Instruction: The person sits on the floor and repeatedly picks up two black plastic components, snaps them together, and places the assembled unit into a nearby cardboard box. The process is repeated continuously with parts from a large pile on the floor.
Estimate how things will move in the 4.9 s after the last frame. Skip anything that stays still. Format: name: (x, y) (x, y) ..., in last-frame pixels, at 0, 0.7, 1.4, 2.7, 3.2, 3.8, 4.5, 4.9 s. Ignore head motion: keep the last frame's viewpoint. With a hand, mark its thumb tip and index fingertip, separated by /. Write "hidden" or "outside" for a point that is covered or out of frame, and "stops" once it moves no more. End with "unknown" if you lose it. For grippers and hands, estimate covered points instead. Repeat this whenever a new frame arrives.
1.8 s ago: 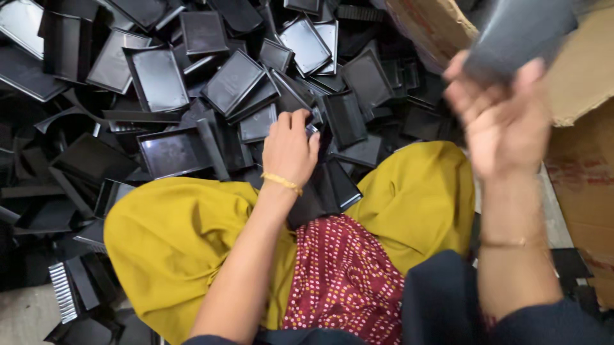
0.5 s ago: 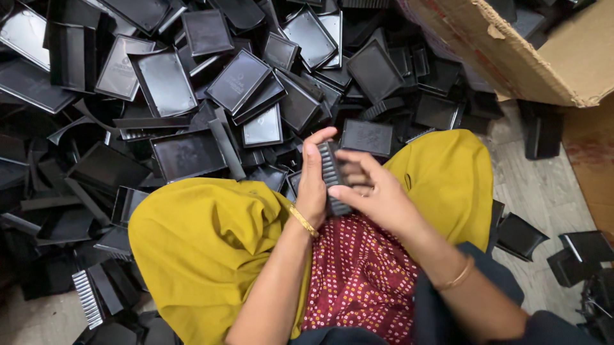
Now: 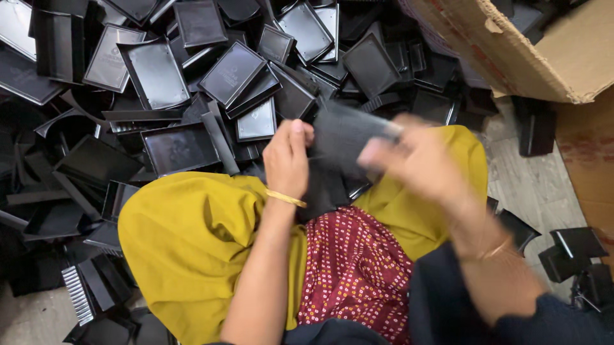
black plastic tray: hidden (287, 140) (335, 171) outside outside stops
black ribbed plastic cover: hidden (331, 173) (357, 162) hidden hidden hidden hidden hidden
black plastic tray: hidden hidden hidden (363, 170) (356, 180) (328, 163) (345, 169) hidden
black ribbed plastic cover: (292, 93) (292, 93) (292, 93) (292, 93) (300, 100) (338, 157) hidden hidden
left hand: (297, 126)/(303, 131) (270, 126)/(267, 105) (308, 126)/(335, 127) (351, 154)/(328, 147) (361, 186)/(350, 161) (316, 144)/(329, 115) (299, 129)/(310, 141) (296, 147)/(293, 148)
right hand: (367, 156)/(375, 148) (328, 186)/(337, 163) (353, 184)/(360, 139) (518, 46)/(499, 49) (305, 131)/(305, 85) (345, 194)/(353, 153) (364, 181)/(370, 159) (354, 99)/(356, 81)

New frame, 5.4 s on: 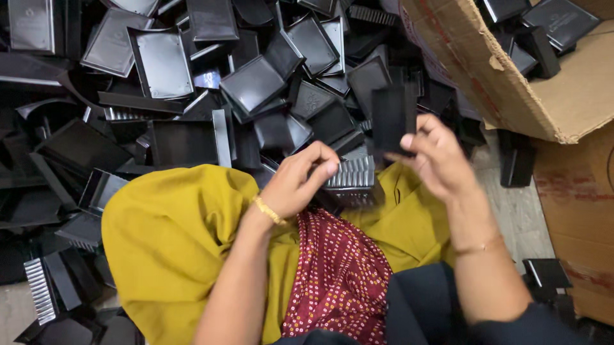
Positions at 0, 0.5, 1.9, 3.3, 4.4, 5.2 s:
black ribbed plastic cover: (349, 178) (345, 196) (337, 197) (334, 172) (331, 185) (555, 62)
black plastic tray: (394, 119) (364, 155) (332, 205) (349, 165) (328, 194) hidden
left hand: (328, 163)/(326, 163) (316, 143)/(325, 152) (310, 140)/(329, 159) (319, 134)/(337, 133) (285, 136)/(299, 154) (310, 152)/(291, 131)
right hand: (404, 144)/(405, 129) (372, 169)/(371, 161) (350, 204)/(334, 192) (343, 184)/(355, 171) (342, 210)/(344, 192) (347, 179)/(348, 163)

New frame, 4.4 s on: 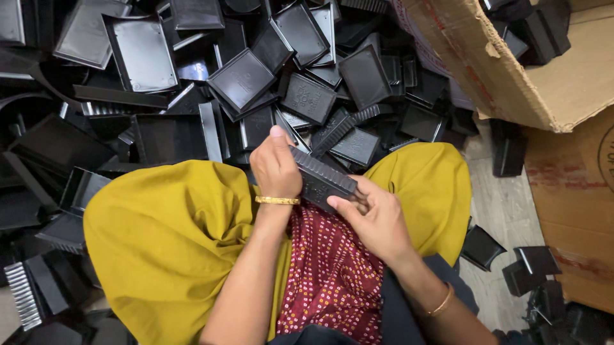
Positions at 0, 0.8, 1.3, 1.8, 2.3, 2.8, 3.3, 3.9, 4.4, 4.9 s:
black ribbed plastic cover: (324, 179) (548, 50) (548, 50) (548, 50) (548, 50) (548, 50) (548, 50) (548, 50) (548, 50) hidden
black plastic tray: hidden (286, 129) (250, 116) (299, 150) (306, 159) (322, 169) (322, 162) (310, 162) (307, 164) (317, 174)
black ribbed plastic cover: hidden (336, 178) (336, 178) (336, 178) (350, 177) (332, 136) (337, 133) (318, 154) (315, 157) (320, 168)
left hand: (276, 129)/(291, 147) (303, 145)/(283, 123) (223, 106)/(240, 83) (262, 111)/(288, 106) (282, 119)/(306, 124) (297, 127)/(322, 128) (298, 125)/(316, 110) (291, 122)/(310, 106) (285, 126)/(303, 110) (298, 120)/(286, 144)
right hand: (336, 202)/(337, 185) (341, 171)/(341, 155) (326, 151)/(319, 139) (362, 157)/(342, 143) (362, 177)/(356, 158) (359, 164)/(365, 138) (356, 167)/(364, 146) (329, 180)/(329, 145) (323, 185)/(327, 152) (329, 189)/(332, 172)

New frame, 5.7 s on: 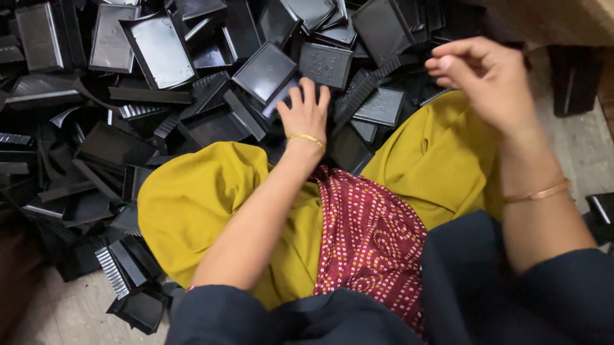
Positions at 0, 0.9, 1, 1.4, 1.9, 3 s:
black plastic tray: hidden (301, 111) (307, 111) (322, 120) (330, 129) (337, 128)
black ribbed plastic cover: hidden (351, 82) (332, 112) (330, 115) (337, 126) (344, 126)
left hand: (318, 108)/(324, 77) (259, 75)/(282, 59) (273, 75)/(297, 61) (296, 86)/(321, 70) (316, 90)/(329, 84) (314, 87)/(333, 70)
right hand: (443, 57)/(435, 49) (345, 129)/(369, 76) (335, 154)/(349, 97) (334, 155)/(344, 102) (342, 160)/(340, 119) (347, 166)/(356, 119)

